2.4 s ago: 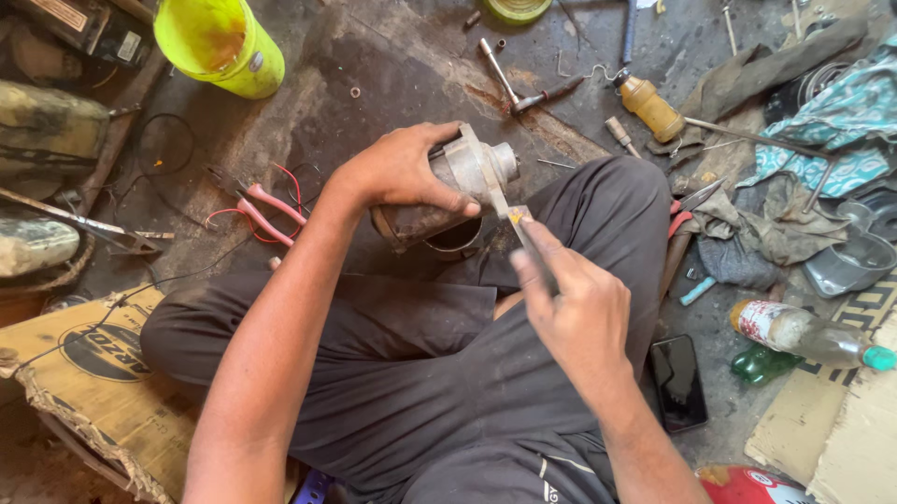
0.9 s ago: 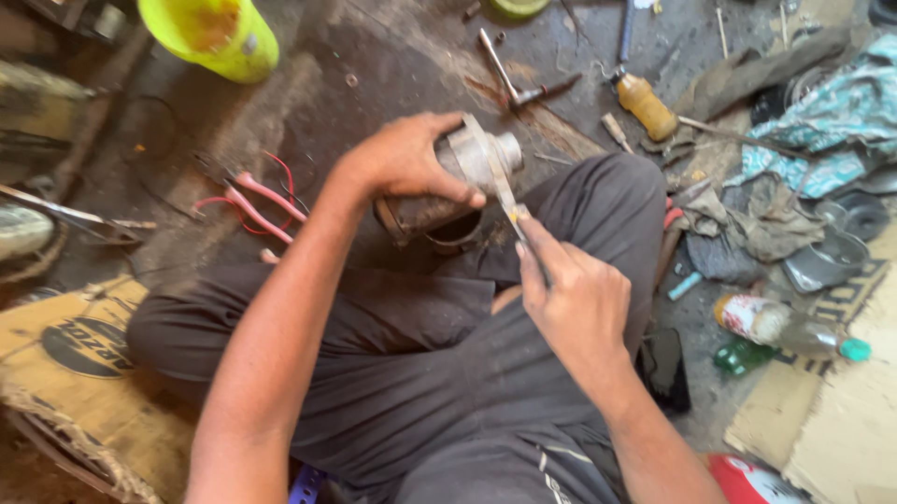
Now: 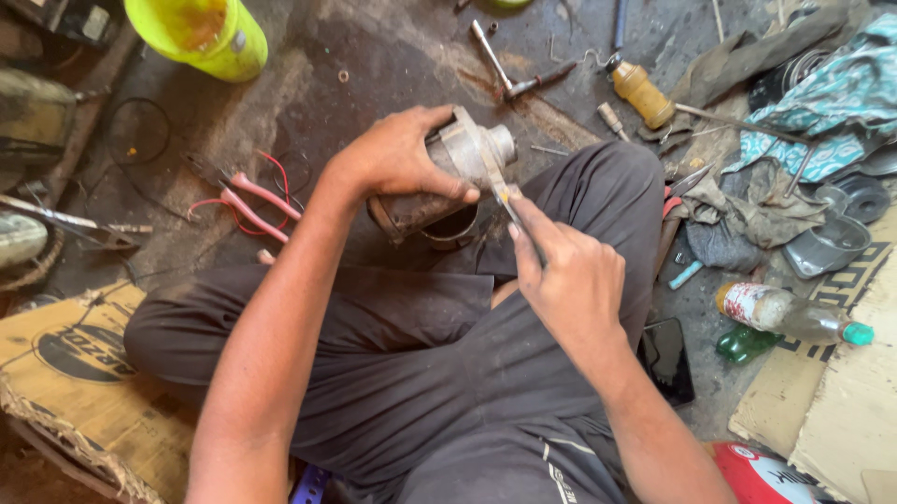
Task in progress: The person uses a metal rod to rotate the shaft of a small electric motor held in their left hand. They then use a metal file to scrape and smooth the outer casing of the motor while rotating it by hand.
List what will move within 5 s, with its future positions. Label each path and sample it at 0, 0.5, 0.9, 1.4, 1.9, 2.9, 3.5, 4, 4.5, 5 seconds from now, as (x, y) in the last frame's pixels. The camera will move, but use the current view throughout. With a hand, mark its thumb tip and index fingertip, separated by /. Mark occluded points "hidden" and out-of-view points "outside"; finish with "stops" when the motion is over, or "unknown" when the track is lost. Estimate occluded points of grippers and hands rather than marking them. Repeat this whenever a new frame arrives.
grey metal starter motor: (453, 168) (456, 167) (458, 167) (459, 168) (463, 168) (449, 179) (451, 200) (456, 217) (431, 223) (444, 222)
long flat metal file with yellow tip: (527, 234) (522, 217) (522, 216) (516, 204) (518, 213) (607, 262) (606, 250) (549, 272) (517, 288) (495, 301)
left hand: (469, 199)/(453, 112) (470, 201)/(453, 113) (475, 200)/(459, 111) (472, 202)/(458, 118) (477, 204)/(459, 109) (459, 210)/(440, 121) (457, 240)/(441, 142) (450, 268)/(448, 151) (441, 269)/(403, 168) (455, 270)/(418, 174)
right hand: (515, 225)/(512, 193) (513, 215)/(511, 182) (511, 208)/(510, 173) (510, 200)/(508, 167) (508, 206)/(507, 172) (622, 162)/(583, 167) (618, 190)/(585, 193) (564, 224)/(521, 226) (511, 296)/(535, 240) (471, 278)/(468, 235)

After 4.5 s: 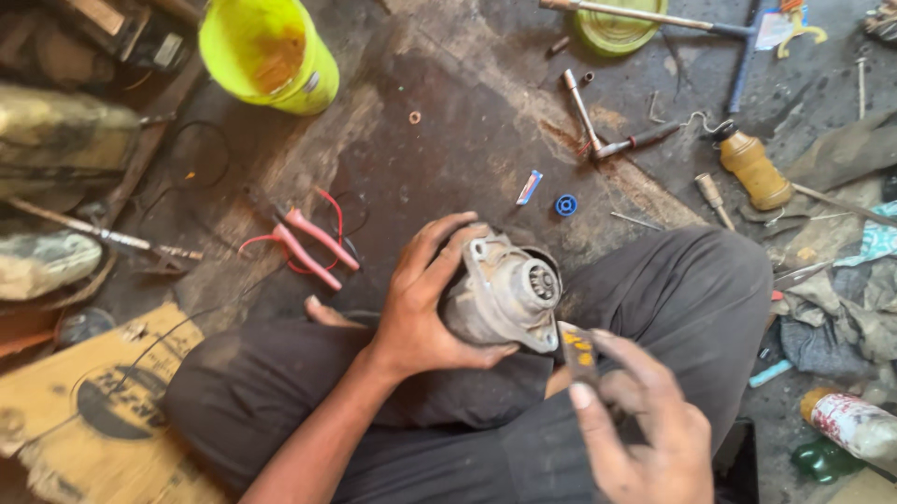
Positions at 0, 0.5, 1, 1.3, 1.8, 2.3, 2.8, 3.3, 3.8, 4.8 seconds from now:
grey metal starter motor: (502, 295) (516, 296) (511, 280) (506, 277) (510, 281) (506, 275) (483, 270) (500, 310) (509, 263) (521, 295)
long flat metal file with yellow tip: (591, 385) (571, 406) (556, 398) (558, 390) (554, 388) (584, 384) (576, 338) (560, 389) (563, 317) (780, 363)
left hand: (505, 344)/(479, 233) (519, 344)/(497, 245) (517, 325)/(488, 226) (515, 320)/(484, 222) (518, 327)/(487, 225) (512, 318)/(483, 216) (495, 309)/(457, 215) (539, 362)/(441, 269) (556, 298)/(479, 221) (542, 338)/(513, 251)
right hand: (582, 390)/(620, 334) (543, 370)/(547, 326) (528, 351)/(530, 308) (535, 354)/(534, 308) (533, 359)/(530, 315) (555, 357)/(544, 317) (562, 334)/(547, 299) (579, 309)/(570, 289) (581, 272)/(576, 253) (870, 475)/(845, 369)

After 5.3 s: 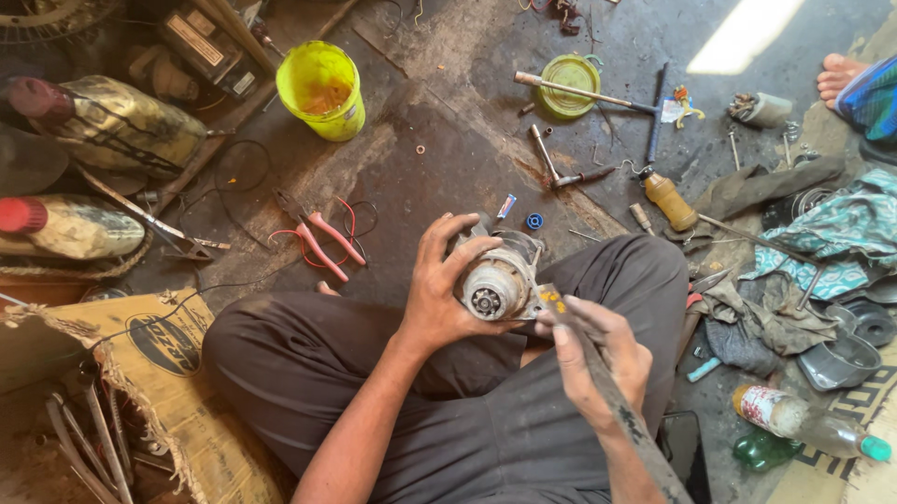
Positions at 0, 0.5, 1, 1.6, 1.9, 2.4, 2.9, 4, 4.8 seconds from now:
grey metal starter motor: (495, 281) (493, 285) (492, 289) (494, 296) (500, 298) (502, 300) (497, 298) (498, 292) (508, 274)
long flat metal file with yellow tip: (614, 396) (592, 393) (580, 395) (604, 387) (634, 375) (668, 328) (642, 380) (581, 396) (614, 411)
left hand: (514, 320)/(493, 241) (511, 323)/(492, 246) (506, 325)/(490, 250) (508, 330)/(492, 257) (510, 335)/(494, 261) (515, 335)/(501, 261) (513, 331)/(495, 257) (509, 328)/(497, 253) (519, 307)/(504, 226)
right hand: (565, 330)/(578, 300) (552, 319)/(560, 304) (531, 308)/(537, 294) (544, 300)/(545, 283) (543, 295)/(539, 276) (539, 283)/(530, 264) (563, 305)/(560, 289) (553, 309)/(558, 291) (559, 304)/(576, 273)

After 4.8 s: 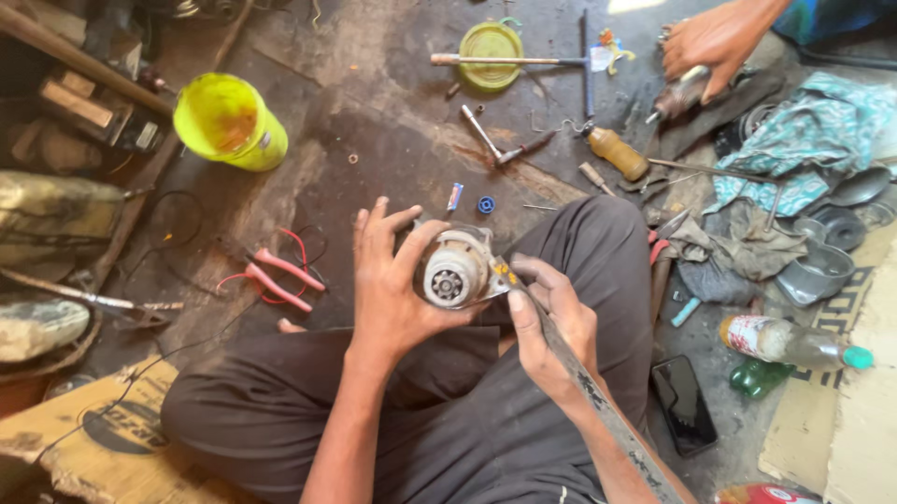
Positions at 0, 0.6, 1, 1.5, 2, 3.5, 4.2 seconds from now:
long flat metal file with yellow tip: (586, 385) (575, 377) (554, 370) (559, 368) (561, 347) (605, 326) (547, 315)
right hand: (512, 289)/(523, 254) (520, 289)/(513, 261) (510, 282)/(503, 257) (510, 276)/(504, 252) (508, 274)/(502, 247) (512, 267)/(510, 251) (504, 272)/(503, 258)

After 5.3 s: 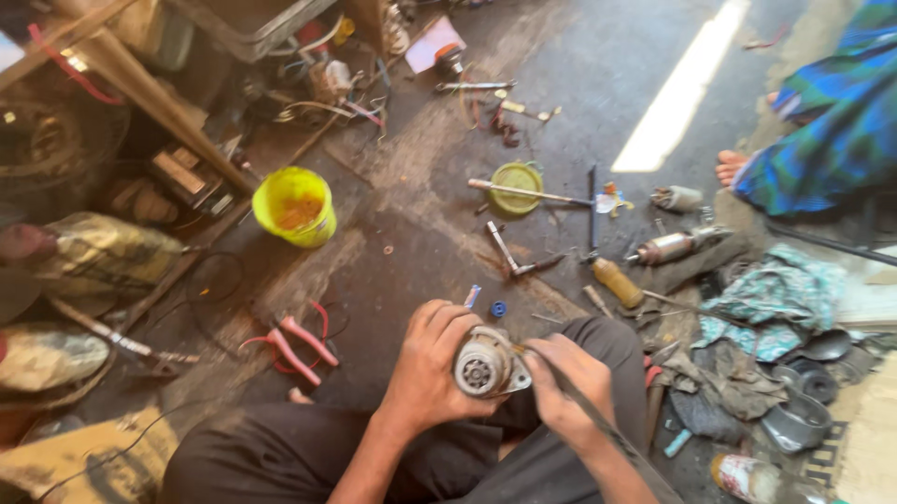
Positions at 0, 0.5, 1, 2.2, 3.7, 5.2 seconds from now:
long flat metal file with yellow tip: (598, 420) (558, 399) (569, 417) (562, 404) (641, 342) (612, 279)
left hand: (497, 393)/(479, 326) (497, 389)/(482, 322) (497, 387)/(484, 321) (507, 380)/(450, 312) (509, 414)/(454, 335) (523, 423)/(440, 316)
right hand: (527, 350)/(527, 341) (518, 349)/(516, 334) (519, 350)/(520, 338) (527, 363)/(530, 349) (509, 342)/(506, 328) (507, 338)/(494, 326)

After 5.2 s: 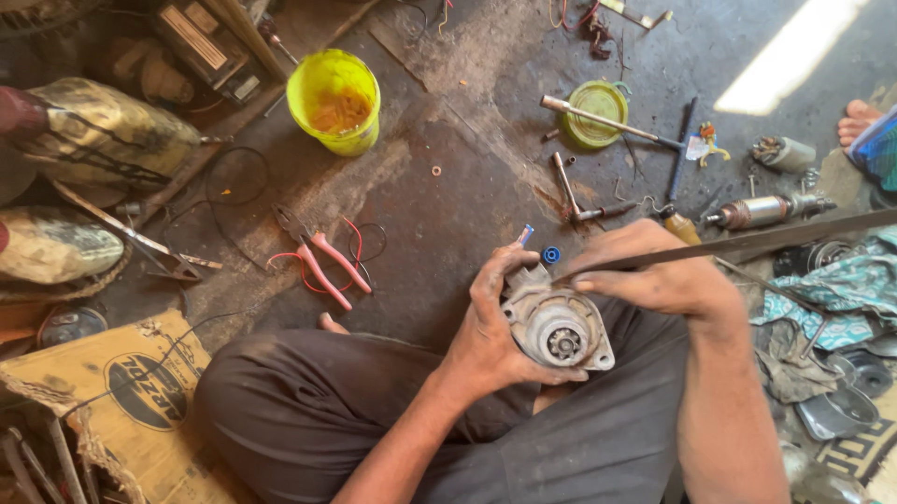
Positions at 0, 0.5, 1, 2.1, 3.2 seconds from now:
long flat metal file with yellow tip: (729, 245) (718, 253) (727, 268) (724, 444) (614, 453)
left hand: (576, 381)/(505, 257) (578, 387)/(512, 255) (579, 389)/(517, 264) (558, 367)/(548, 278) (567, 351)/(549, 270)
right hand: (576, 291)/(561, 274) (583, 304)/(567, 282) (594, 303)/(587, 287) (624, 340)/(624, 330) (592, 356)/(601, 367)

